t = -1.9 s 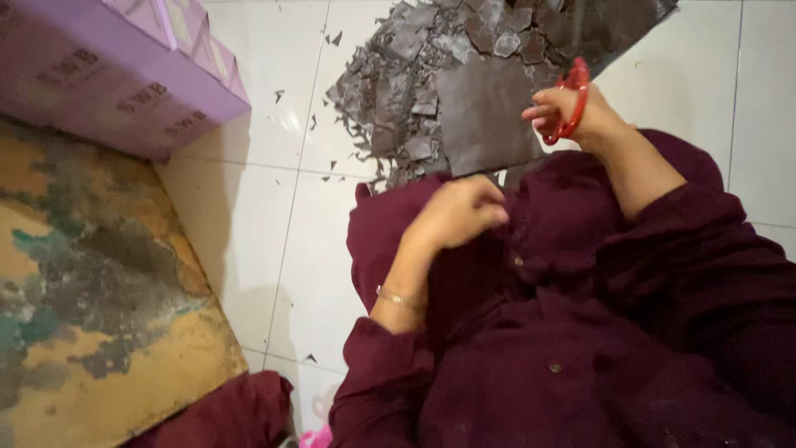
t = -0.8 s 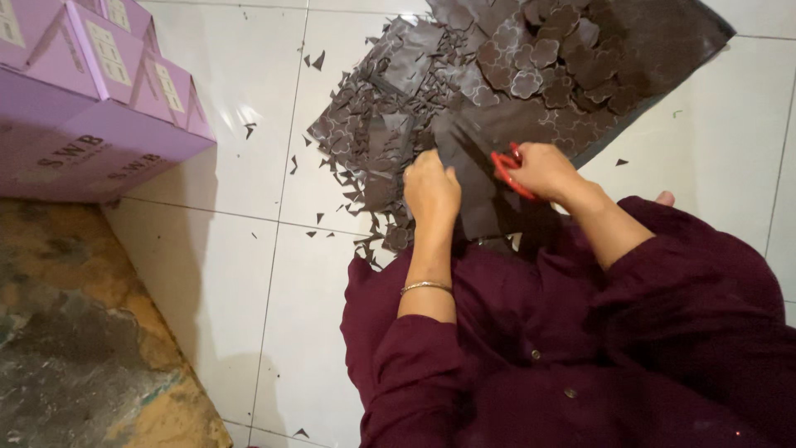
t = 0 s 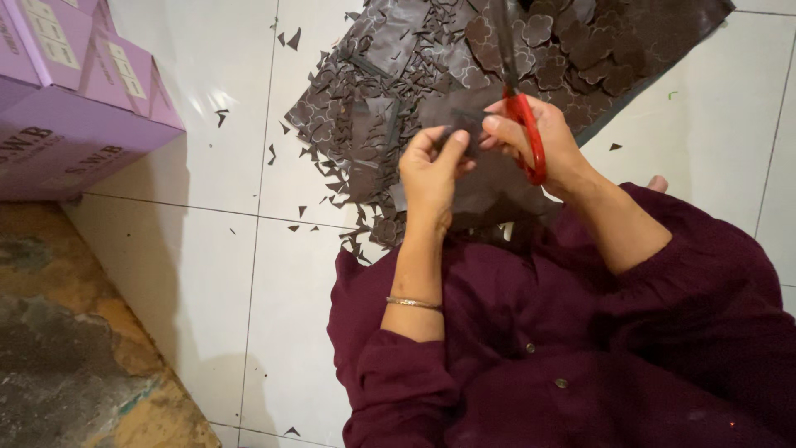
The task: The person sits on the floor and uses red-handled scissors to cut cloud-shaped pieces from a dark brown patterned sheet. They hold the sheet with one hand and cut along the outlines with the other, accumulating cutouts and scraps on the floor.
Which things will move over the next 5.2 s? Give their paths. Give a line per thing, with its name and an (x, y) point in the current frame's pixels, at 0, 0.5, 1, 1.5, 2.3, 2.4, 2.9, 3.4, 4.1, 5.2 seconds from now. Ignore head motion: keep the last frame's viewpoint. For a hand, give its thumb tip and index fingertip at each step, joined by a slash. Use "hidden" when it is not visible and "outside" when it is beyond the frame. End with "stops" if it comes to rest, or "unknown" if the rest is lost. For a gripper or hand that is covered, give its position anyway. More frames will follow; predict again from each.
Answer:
red-handled scissors: (512, 90) (480, 138) (474, 145) (479, 144) (483, 145) (484, 146) (488, 147) (483, 149) (489, 147) (496, 145)
small brown cloud-shaped cutout: (463, 129) (423, 122) (430, 119) (438, 119) (428, 118) stops
left hand: (461, 133)/(457, 127) (425, 124)/(419, 119) (435, 125)/(427, 121) (443, 125)/(434, 122) (432, 125)/(424, 118) (431, 125)/(422, 117) (439, 124)/(422, 111) (438, 122)/(420, 110) (439, 125)/(423, 110) (439, 129)/(420, 105)
right hand: (491, 121)/(491, 114) (478, 166)/(472, 162) (476, 176)/(463, 166) (489, 175)/(471, 170) (502, 165)/(494, 186) (501, 167)/(498, 185) (498, 169)/(490, 186) (507, 169)/(494, 190) (509, 164)/(494, 187) (522, 166)/(513, 185)

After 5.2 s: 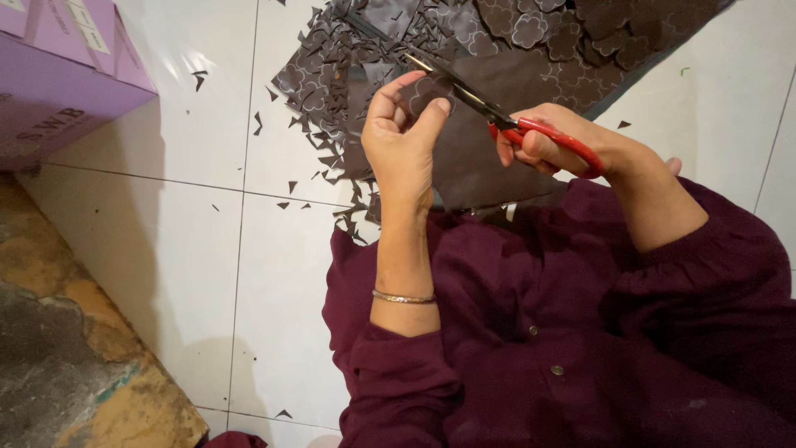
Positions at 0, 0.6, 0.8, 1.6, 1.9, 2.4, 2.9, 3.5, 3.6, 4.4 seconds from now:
right hand: (530, 143)/(514, 163) (521, 149)/(487, 166) (521, 145)/(488, 168) (516, 141)/(510, 167) (519, 158)/(502, 169) (523, 157)/(515, 167) (525, 148)/(500, 174) (526, 148)/(503, 174) (527, 146)/(504, 173) (507, 156)/(480, 144)

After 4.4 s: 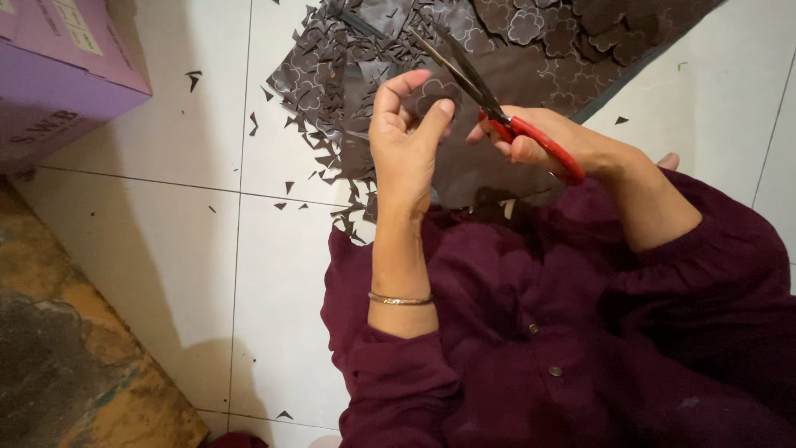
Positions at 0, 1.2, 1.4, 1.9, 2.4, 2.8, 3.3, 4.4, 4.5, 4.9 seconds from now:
left hand: (446, 104)/(426, 79) (438, 96)/(409, 70) (436, 93)/(408, 68) (435, 94)/(412, 71) (437, 93)/(409, 80) (437, 94)/(409, 79) (435, 93)/(406, 76) (427, 94)/(404, 71) (434, 95)/(414, 67) (445, 98)/(422, 67)
right hand: (505, 154)/(478, 142) (520, 143)/(497, 165) (539, 150)/(503, 166) (540, 150)/(492, 172) (529, 145)/(494, 171) (526, 142)/(497, 168) (535, 137)/(511, 165) (541, 128)/(484, 140) (536, 145)/(476, 144) (525, 156)/(472, 153)

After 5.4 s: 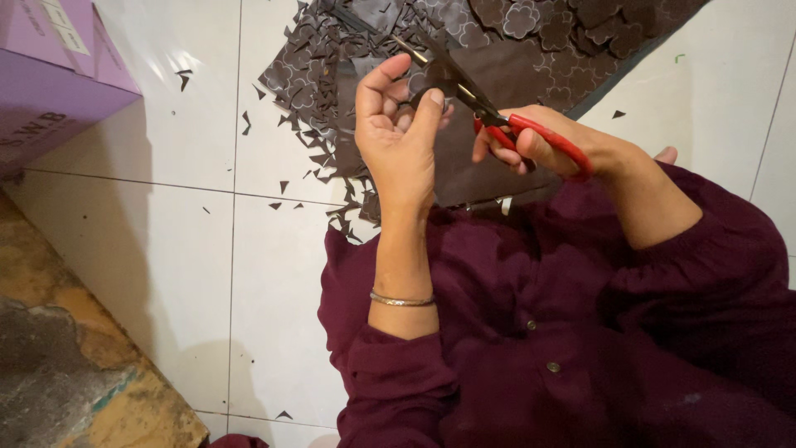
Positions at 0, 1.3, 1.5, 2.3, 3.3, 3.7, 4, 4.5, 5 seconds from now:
red-handled scissors: (490, 116) (491, 111) (498, 111) (510, 93) (496, 110) (509, 70) (528, 56) (551, 38) (526, 50)
small brown cloud-shaped cutout: (432, 85) (427, 80) (424, 82) (422, 87) (429, 88) (453, 95) (470, 106) (487, 107) (446, 83)
left hand: (435, 91)/(403, 60) (433, 92)/(395, 65) (427, 94)/(390, 65) (420, 96)/(399, 71) (433, 98)/(406, 69) (457, 98)/(442, 76) (471, 110)/(456, 84) (471, 108)/(468, 96) (449, 96)/(436, 86)
right hand: (532, 142)/(484, 161) (525, 132)/(504, 157) (537, 134)/(513, 155) (559, 121)/(489, 136) (539, 129)/(504, 164) (483, 125)/(484, 114) (495, 109)/(496, 113) (508, 99)/(508, 86) (522, 75)/(490, 93)

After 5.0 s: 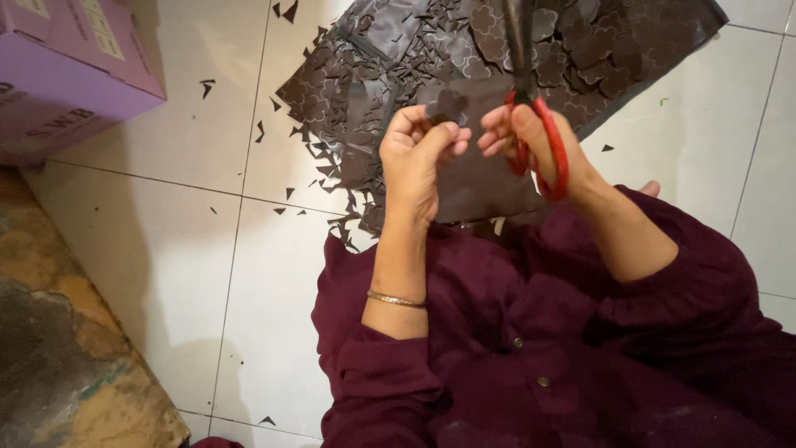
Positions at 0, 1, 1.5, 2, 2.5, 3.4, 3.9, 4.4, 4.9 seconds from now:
red-handled scissors: (524, 85) (480, 144) (481, 145) (483, 145) (484, 146) (486, 145) (527, 82) (630, 61) (643, 52)
small brown cloud-shaped cutout: (449, 109) (441, 100) (441, 100) (442, 100) (442, 99) (442, 102) (477, 133) hidden hidden
dark brown patterned sheet: (480, 159) (480, 159) (480, 159) (480, 159) (480, 159) (480, 159) (480, 159) (480, 159) (485, 141)
left hand: (450, 121)/(439, 111) (451, 114)/(432, 115) (447, 117)/(429, 114) (449, 117)/(431, 114) (449, 117)/(433, 113) (449, 118)/(434, 114) (470, 147)/(465, 135) (480, 183)/(483, 146) (479, 202)/(483, 154)
right hand: (519, 107)/(489, 121) (490, 167)/(465, 182) (504, 164)/(481, 191) (518, 160)/(468, 189) (526, 162)/(498, 199) (527, 151)/(488, 199) (502, 127)/(493, 120) (627, 22)/(617, 32) (644, 21)/(635, 24)

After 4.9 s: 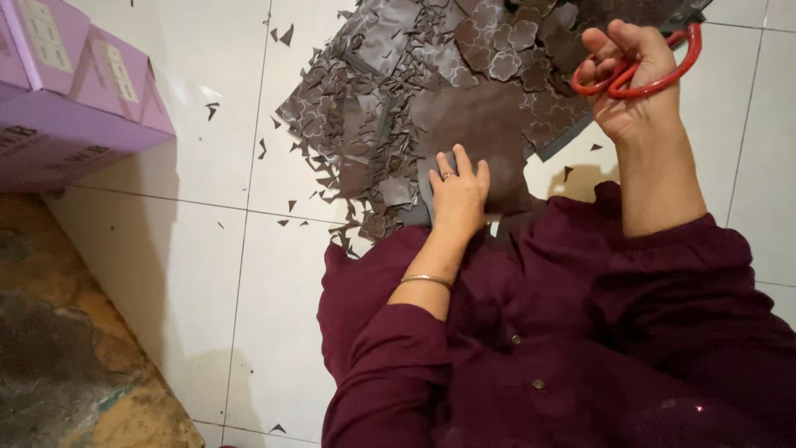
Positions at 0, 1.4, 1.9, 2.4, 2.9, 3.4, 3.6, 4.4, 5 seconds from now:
red-handled scissors: (628, 52) (607, 42) (603, 41) (630, 30) (544, 81) (482, 155) (482, 167) (530, 108) (554, 82)
dark brown patterned sheet: (473, 144) (522, 111) (532, 138) (516, 134) (341, 69) (297, 71) (308, 78) (354, 86) (368, 78)
left hand: (479, 207)/(481, 159) (413, 160)/(420, 160) (459, 197)/(469, 142) (462, 202)/(461, 199) (403, 137)/(388, 108) (396, 131)/(367, 99) (413, 135)/(401, 112) (363, 162)/(390, 135) (399, 128)/(404, 102)
right hand: (626, 24)/(618, 26) (567, 93)/(596, 82) (582, 100)/(564, 79) (588, 46)/(592, 30) (534, 105)/(506, 101) (479, 191)/(471, 174) (477, 202)/(468, 179) (505, 138)/(519, 108) (523, 111)/(561, 90)

